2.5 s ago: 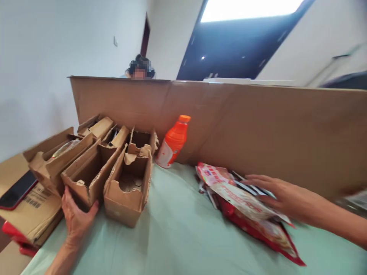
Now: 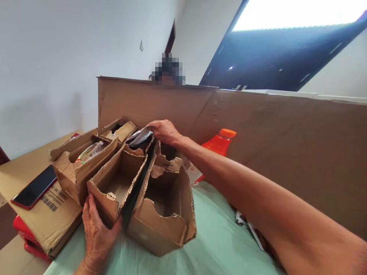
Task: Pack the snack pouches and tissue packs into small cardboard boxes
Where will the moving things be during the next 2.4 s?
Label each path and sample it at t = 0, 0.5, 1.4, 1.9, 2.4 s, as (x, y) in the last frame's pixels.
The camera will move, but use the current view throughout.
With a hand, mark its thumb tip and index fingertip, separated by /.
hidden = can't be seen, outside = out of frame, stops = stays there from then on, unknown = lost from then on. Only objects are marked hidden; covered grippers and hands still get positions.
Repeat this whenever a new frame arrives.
white snack pouch: (139, 138) (273, 152) (278, 185) (282, 213) (282, 213)
left hand: (116, 211)/(89, 194) (123, 208)/(86, 182) (116, 210)/(88, 191) stops
right hand: (151, 129)/(145, 132) (305, 135)/(296, 141) (166, 146)/(159, 147) unknown

